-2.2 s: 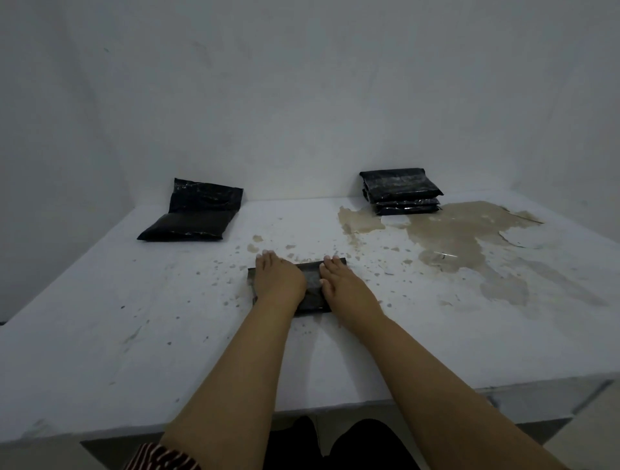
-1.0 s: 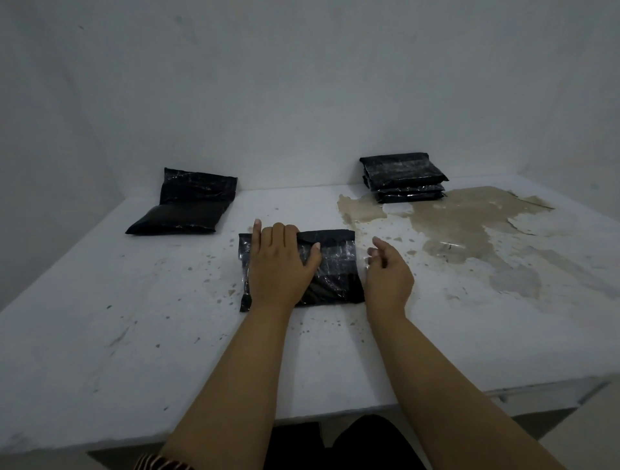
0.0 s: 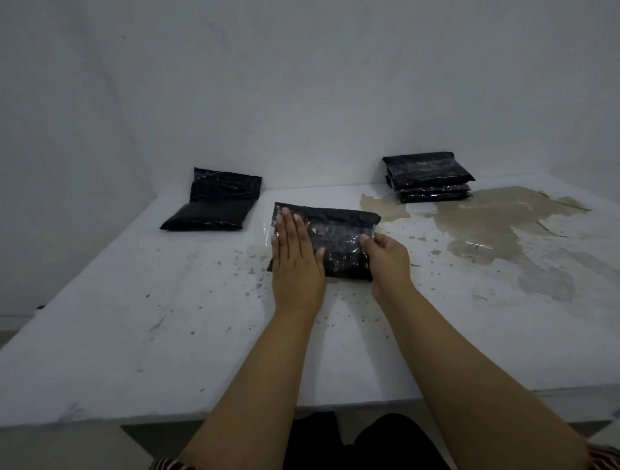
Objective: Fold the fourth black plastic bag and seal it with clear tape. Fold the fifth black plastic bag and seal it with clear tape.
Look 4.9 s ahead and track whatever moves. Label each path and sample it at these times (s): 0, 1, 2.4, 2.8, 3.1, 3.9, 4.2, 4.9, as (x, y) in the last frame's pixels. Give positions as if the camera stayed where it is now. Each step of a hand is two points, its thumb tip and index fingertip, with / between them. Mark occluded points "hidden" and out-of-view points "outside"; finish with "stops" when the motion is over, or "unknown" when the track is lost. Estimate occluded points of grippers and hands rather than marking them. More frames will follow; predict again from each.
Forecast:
folded black plastic bag: (325, 242) (323, 249) (324, 257) (320, 233) (348, 217) (424, 167) stops
left hand: (317, 244)/(290, 216) (285, 230)/(294, 238) (282, 230)/(291, 248) (309, 222)/(300, 221) (312, 194)/(324, 216) (363, 207)/(349, 197) (364, 207)/(350, 197) (365, 208)/(354, 197)
right hand: (361, 236)/(357, 235) (360, 237)/(354, 234) (367, 231)/(364, 252) (361, 220)/(356, 223) (369, 226)/(373, 225) (434, 161)/(439, 163) (439, 161)/(461, 167) (412, 180)/(425, 162)

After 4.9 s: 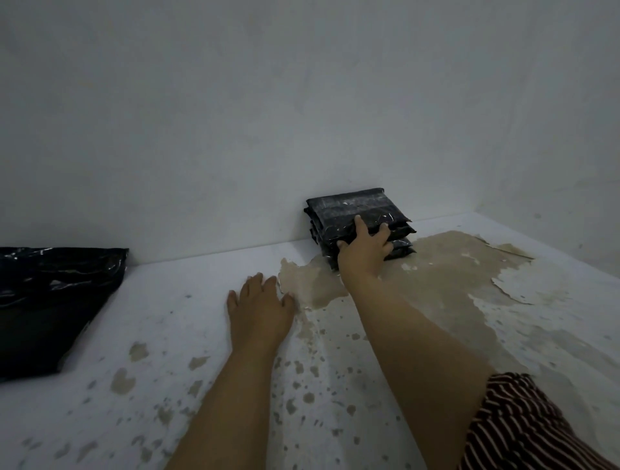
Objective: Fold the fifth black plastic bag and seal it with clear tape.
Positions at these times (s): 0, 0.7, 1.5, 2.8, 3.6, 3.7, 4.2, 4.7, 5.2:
black plastic bag: (46, 303) (46, 303) (61, 303) (150, 401) (193, 387) (195, 383) (189, 376) (176, 360) (151, 326)
left hand: (286, 289)/(271, 271) (92, 425)/(110, 397) outside outside outside outside outside outside outside
right hand: (344, 240)/(358, 215) (241, 316)/(220, 312) (48, 343)/(58, 349) (87, 433)/(95, 416) (186, 423)/(168, 417) (204, 396)/(174, 411) (203, 340)/(182, 339) (218, 292)/(230, 272) (68, 399)/(45, 380)

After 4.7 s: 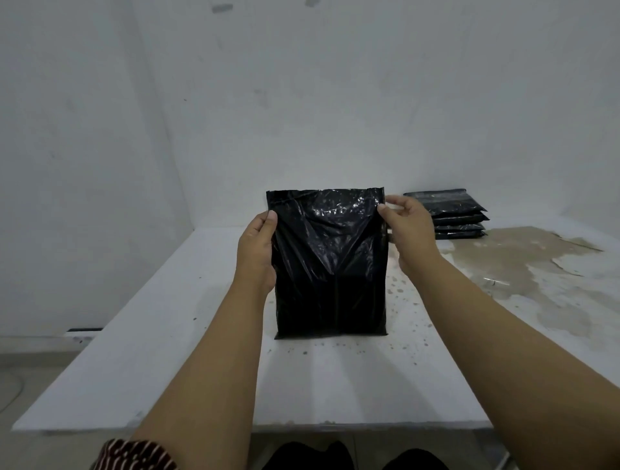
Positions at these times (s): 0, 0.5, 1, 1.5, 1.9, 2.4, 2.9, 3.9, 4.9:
black plastic bag: (328, 264) (319, 243) (326, 240) (345, 230) (338, 243) (338, 262) (336, 252) (346, 248) (346, 275)
left hand: (277, 214)/(285, 213) (288, 192)/(294, 192) (307, 183)/(310, 185) (297, 202)/(303, 201) (304, 228)/(309, 245) (302, 243)/(306, 240) (287, 226)/(298, 224) (292, 201)/(298, 194) (307, 238)/(311, 239)
right hand: (379, 205)/(382, 201) (334, 230)/(325, 225) (300, 266)/(319, 224) (359, 220)/(351, 227) (365, 229)/(355, 231) (366, 242)/(360, 241) (381, 218)/(367, 225) (392, 192)/(379, 192) (378, 238)/(373, 237)

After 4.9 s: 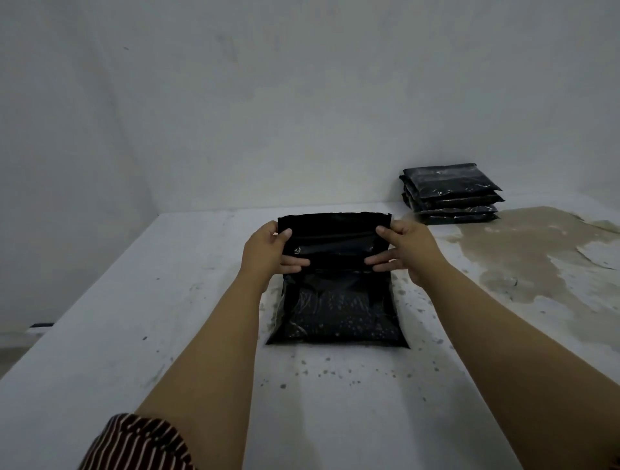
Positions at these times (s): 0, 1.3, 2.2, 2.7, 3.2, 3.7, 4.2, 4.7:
black plastic bag: (336, 281) (338, 310) (334, 311) (333, 312) (324, 300) (329, 299) (339, 302) (395, 302)
left hand: (288, 231)/(293, 231) (270, 286)/(286, 283) (284, 308)/(281, 286) (281, 302)/(284, 288) (276, 303)/(268, 281) (345, 322)/(334, 276) (360, 342)/(353, 287) (419, 330)/(408, 286)
right hand: (376, 230)/(370, 228) (397, 304)/(382, 303) (332, 343)/(324, 293) (331, 336)/(318, 298) (328, 325)/(314, 293) (357, 326)/(348, 286) (393, 316)/(391, 315) (522, 299)/(509, 290)

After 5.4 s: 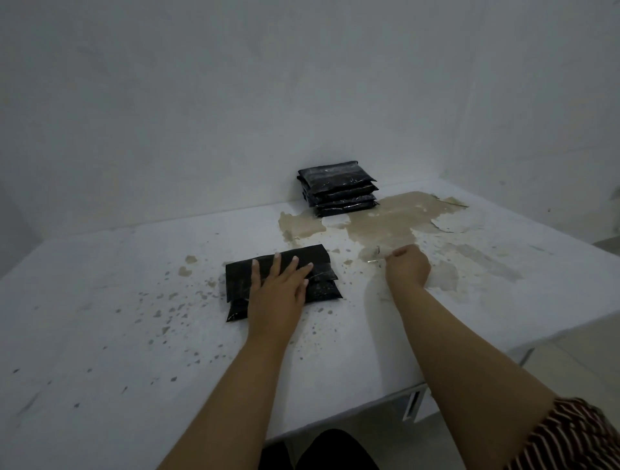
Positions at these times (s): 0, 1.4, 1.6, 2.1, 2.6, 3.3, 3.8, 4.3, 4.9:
black plastic bag: (281, 282) (282, 282) (282, 281) (281, 283) (260, 299) (253, 311) stops
clear tape strip: (405, 265) (405, 264) (405, 263) (397, 258) (346, 246) (274, 284) (265, 287) (259, 279) (261, 274)
left hand: (303, 278)/(307, 261) (311, 286)/(309, 267) (311, 285)/(309, 266) (311, 283)/(309, 268) (292, 300)/(295, 282) (237, 271)/(241, 279) (217, 271)/(228, 276) (208, 273)/(214, 281) (208, 278)/(213, 283)
right hand: (395, 256)/(394, 256) (391, 254)/(387, 253) (392, 252)/(389, 257) (388, 241)/(384, 241) (346, 218)/(343, 221) (265, 251)/(266, 247) (268, 257)/(267, 246) (280, 278)/(277, 278) (314, 259)/(313, 257)

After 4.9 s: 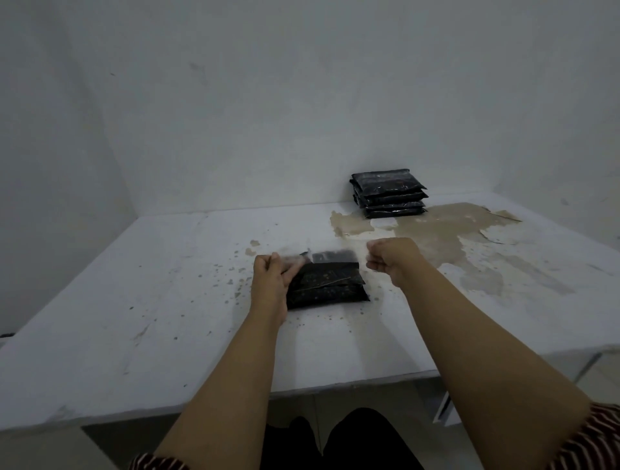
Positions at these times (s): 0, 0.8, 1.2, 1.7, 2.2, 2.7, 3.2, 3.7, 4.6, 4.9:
black plastic bag: (321, 285) (321, 285) (321, 285) (321, 285) (321, 285) (321, 285) (321, 285) (321, 285) (306, 285) (305, 284)
clear tape strip: (322, 257) (325, 260) (321, 264) (321, 260) (308, 276) (310, 283) (312, 286) (311, 287) (303, 288) (302, 288)
left hand: (277, 255)/(282, 259) (266, 261)/(272, 269) (262, 264)/(267, 266) (258, 248)/(263, 254) (247, 277)/(245, 289) (247, 284)/(243, 294) (248, 291)/(243, 298) (252, 295)/(245, 305) (244, 290)/(236, 301) (242, 289)/(236, 289)
right hand: (367, 250)/(367, 248) (389, 253)/(390, 254) (382, 257)/(377, 255) (385, 265)/(379, 257) (376, 265)/(372, 261) (373, 267)/(376, 267) (377, 274)/(376, 272) (377, 279)/(378, 276) (299, 294)/(290, 276) (310, 286)/(306, 268)

